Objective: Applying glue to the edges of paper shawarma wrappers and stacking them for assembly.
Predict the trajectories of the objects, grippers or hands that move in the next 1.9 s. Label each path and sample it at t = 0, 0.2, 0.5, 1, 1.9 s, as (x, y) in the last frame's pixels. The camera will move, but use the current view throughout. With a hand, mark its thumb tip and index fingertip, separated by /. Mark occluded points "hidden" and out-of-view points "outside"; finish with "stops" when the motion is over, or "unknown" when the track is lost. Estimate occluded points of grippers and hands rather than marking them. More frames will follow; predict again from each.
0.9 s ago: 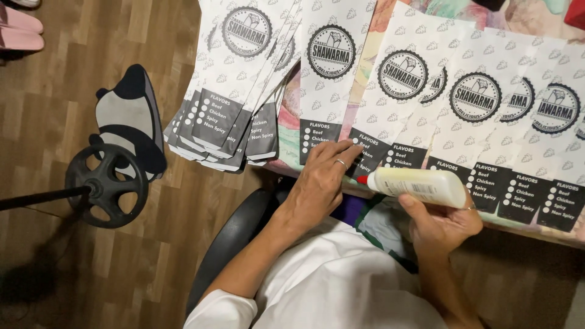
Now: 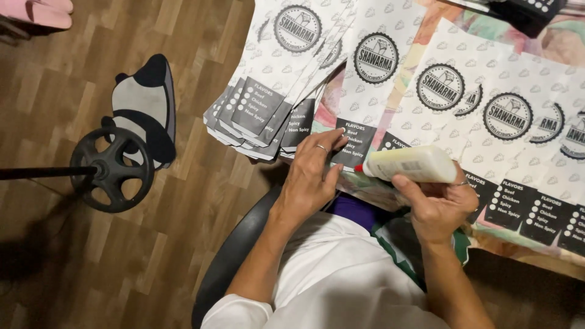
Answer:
right hand: (400, 175)/(426, 160) (389, 178)/(413, 164) (389, 182)/(413, 167) (387, 177)/(412, 165) (392, 174)/(417, 164)

